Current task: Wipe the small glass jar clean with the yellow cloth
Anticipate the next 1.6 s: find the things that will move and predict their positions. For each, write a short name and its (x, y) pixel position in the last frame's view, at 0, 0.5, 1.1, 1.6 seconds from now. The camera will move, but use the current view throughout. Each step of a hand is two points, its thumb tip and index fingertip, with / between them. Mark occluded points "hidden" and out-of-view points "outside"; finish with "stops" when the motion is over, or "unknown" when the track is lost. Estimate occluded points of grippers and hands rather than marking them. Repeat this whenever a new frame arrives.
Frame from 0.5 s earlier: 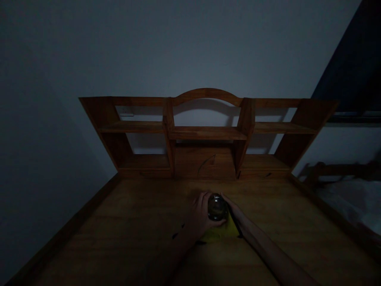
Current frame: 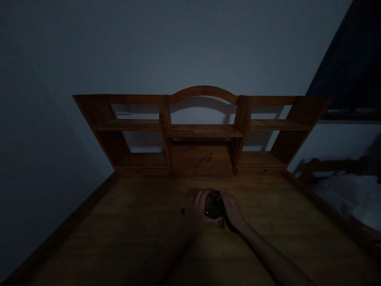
small glass jar: (213, 205) (199, 192) (226, 186) (258, 182)
yellow cloth with dark trim: (224, 219) (234, 215) (287, 223) (291, 220)
left hand: (220, 217)/(210, 191) (203, 192)/(197, 186) (233, 190)/(226, 179) (265, 190)/(255, 175)
right hand: (221, 193)/(217, 198) (225, 192)/(228, 196) (297, 217)/(296, 216) (297, 221)/(293, 219)

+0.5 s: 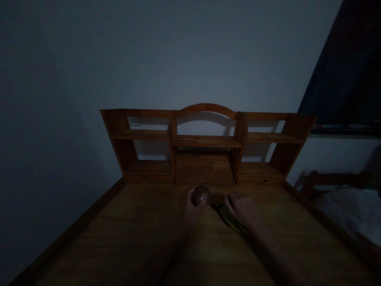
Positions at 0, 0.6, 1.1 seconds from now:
small glass jar: (201, 197) (226, 192) (257, 190)
yellow cloth with dark trim: (233, 219) (285, 231) (288, 228)
left hand: (204, 197)/(199, 191) (232, 196)/(226, 186) (264, 198)/(253, 184)
right hand: (225, 198)/(228, 202) (293, 224)/(293, 224) (294, 229)/(290, 227)

